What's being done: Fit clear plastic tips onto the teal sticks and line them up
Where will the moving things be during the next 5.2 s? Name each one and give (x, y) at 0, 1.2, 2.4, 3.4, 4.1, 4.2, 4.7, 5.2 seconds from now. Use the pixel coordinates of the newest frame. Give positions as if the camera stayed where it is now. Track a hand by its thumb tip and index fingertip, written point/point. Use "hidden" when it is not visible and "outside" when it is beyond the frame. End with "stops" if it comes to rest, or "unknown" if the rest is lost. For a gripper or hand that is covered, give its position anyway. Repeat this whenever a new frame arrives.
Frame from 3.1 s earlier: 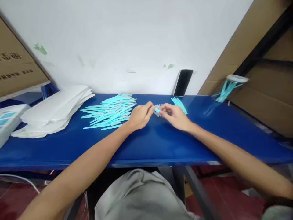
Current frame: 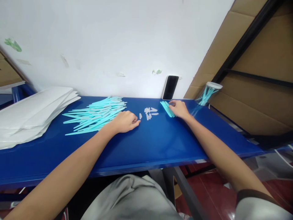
teal plastic stick: hidden hidden (146, 121) (150, 115) (172, 101) (172, 101) (170, 103) (169, 106)
clear plastic tip: hidden hidden (138, 117) (144, 114) (139, 120) stops
left hand: (140, 121)/(131, 126) (140, 120)/(131, 126) (142, 102)/(137, 113) (144, 111)/(141, 120) (140, 112)/(140, 112) (141, 112)/(140, 112) (142, 112)/(140, 112) (140, 112)/(138, 114)
right hand: (170, 106)/(168, 104) (172, 106)/(168, 104) (152, 111)/(152, 119) (148, 116)/(149, 114) (174, 103)/(171, 100) (172, 104)/(168, 103) (171, 105)/(166, 104) (170, 105)/(167, 103)

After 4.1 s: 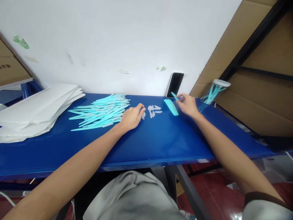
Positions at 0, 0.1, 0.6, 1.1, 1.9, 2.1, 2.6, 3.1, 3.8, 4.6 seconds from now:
teal plastic stick: (177, 99) (176, 99) (174, 101) (173, 104) stops
teal plastic stick: hidden hidden hidden hidden hidden hidden hidden hidden (138, 136) (146, 126)
left hand: (144, 109)/(144, 110) (144, 109)/(144, 110) (145, 109)/(144, 110) (143, 109)/(142, 111) (128, 103)/(127, 105) (127, 104)/(124, 107) (129, 120)/(125, 117) (127, 120)/(123, 120) (132, 113)/(130, 112) (145, 118)/(137, 122)
right hand: (178, 101)/(175, 98) (176, 102)/(172, 101) (175, 103)/(169, 101) (174, 103)/(171, 101) (171, 105)/(171, 103) (172, 105)/(170, 103) (171, 105)/(170, 103) (171, 104)/(170, 103) (148, 129)/(146, 125) (151, 126)/(154, 128)

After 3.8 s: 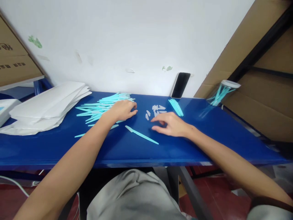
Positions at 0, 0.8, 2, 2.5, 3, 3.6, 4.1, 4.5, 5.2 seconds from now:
teal plastic stick: (142, 135) (150, 125) (171, 106) hidden hidden hidden hidden hidden hidden
teal plastic stick: hidden hidden hidden hidden hidden hidden (153, 112) (156, 110) (176, 103)
left hand: (136, 112)/(134, 111) (149, 118)/(141, 121) (155, 110)/(146, 115) (132, 110)/(130, 112) (132, 113)/(130, 114) (136, 106)/(135, 108) (149, 104)/(149, 103) (148, 103)/(145, 108) (143, 105)/(141, 108)
right hand: (152, 128)/(150, 124) (155, 125)/(159, 128) (173, 107)/(175, 110) (169, 110)/(169, 109) (172, 109)/(167, 107) (170, 110)/(167, 111) (156, 115)/(154, 108) (160, 112)/(158, 115) (180, 102)/(175, 100)

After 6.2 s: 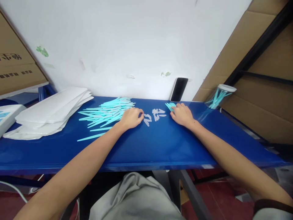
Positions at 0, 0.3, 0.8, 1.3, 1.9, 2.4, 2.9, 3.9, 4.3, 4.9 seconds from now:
pair of teal plastic sticks: hidden hidden hidden hidden hidden hidden hidden (152, 125) (156, 111) (155, 114)
left hand: (142, 115)/(143, 115) (142, 114)/(142, 115) (142, 114)/(142, 115) (142, 114)/(142, 115) (142, 114)/(142, 116) (134, 110)/(134, 112) (132, 123)/(127, 125) (152, 73)/(148, 98) (148, 97)/(148, 105) (154, 110)/(149, 120)
right hand: (172, 110)/(172, 110) (170, 111)/(169, 110) (169, 111)/(168, 111) (170, 111)/(168, 112) (171, 111)/(168, 109) (170, 109)/(168, 107) (165, 111)/(163, 117) (156, 130)/(149, 116) (155, 113)/(157, 120) (155, 115)/(156, 126)

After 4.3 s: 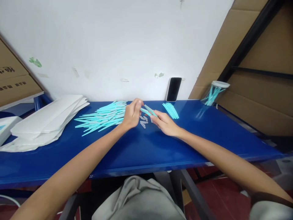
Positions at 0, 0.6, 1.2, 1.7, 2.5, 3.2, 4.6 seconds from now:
pair of teal plastic sticks: (151, 113) (150, 117) (151, 123) (149, 119) (151, 120) (154, 117) (171, 107)
clear plastic tip: hidden hidden hidden hidden (145, 119) (148, 116) (152, 129)
left hand: (140, 100)/(143, 108) (148, 112)/(145, 123) (151, 117)/(142, 124) (147, 110)/(142, 123) (148, 122)/(143, 123) (148, 117)/(142, 119) (147, 116)/(143, 120)
right hand: (149, 115)/(152, 122) (150, 117)/(152, 127) (147, 126)/(150, 135) (150, 119)/(153, 125) (152, 123)/(153, 125) (156, 119)/(157, 119) (171, 105)/(170, 108)

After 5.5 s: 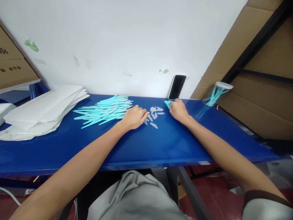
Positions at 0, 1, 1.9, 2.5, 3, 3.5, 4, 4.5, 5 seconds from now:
left hand: (149, 113)/(144, 118) (148, 113)/(143, 117) (132, 105)/(130, 104) (130, 104)/(128, 104) (129, 104)/(128, 104) (126, 103)/(125, 102) (124, 104)/(124, 103) (123, 103)/(125, 103) (127, 103)/(124, 110)
right hand: (171, 105)/(170, 107) (167, 106)/(168, 106) (176, 106)/(172, 102) (168, 106)/(171, 104) (168, 106)/(171, 105) (168, 107)/(171, 105) (168, 107)/(171, 105) (169, 105)/(167, 105) (162, 110)/(164, 115)

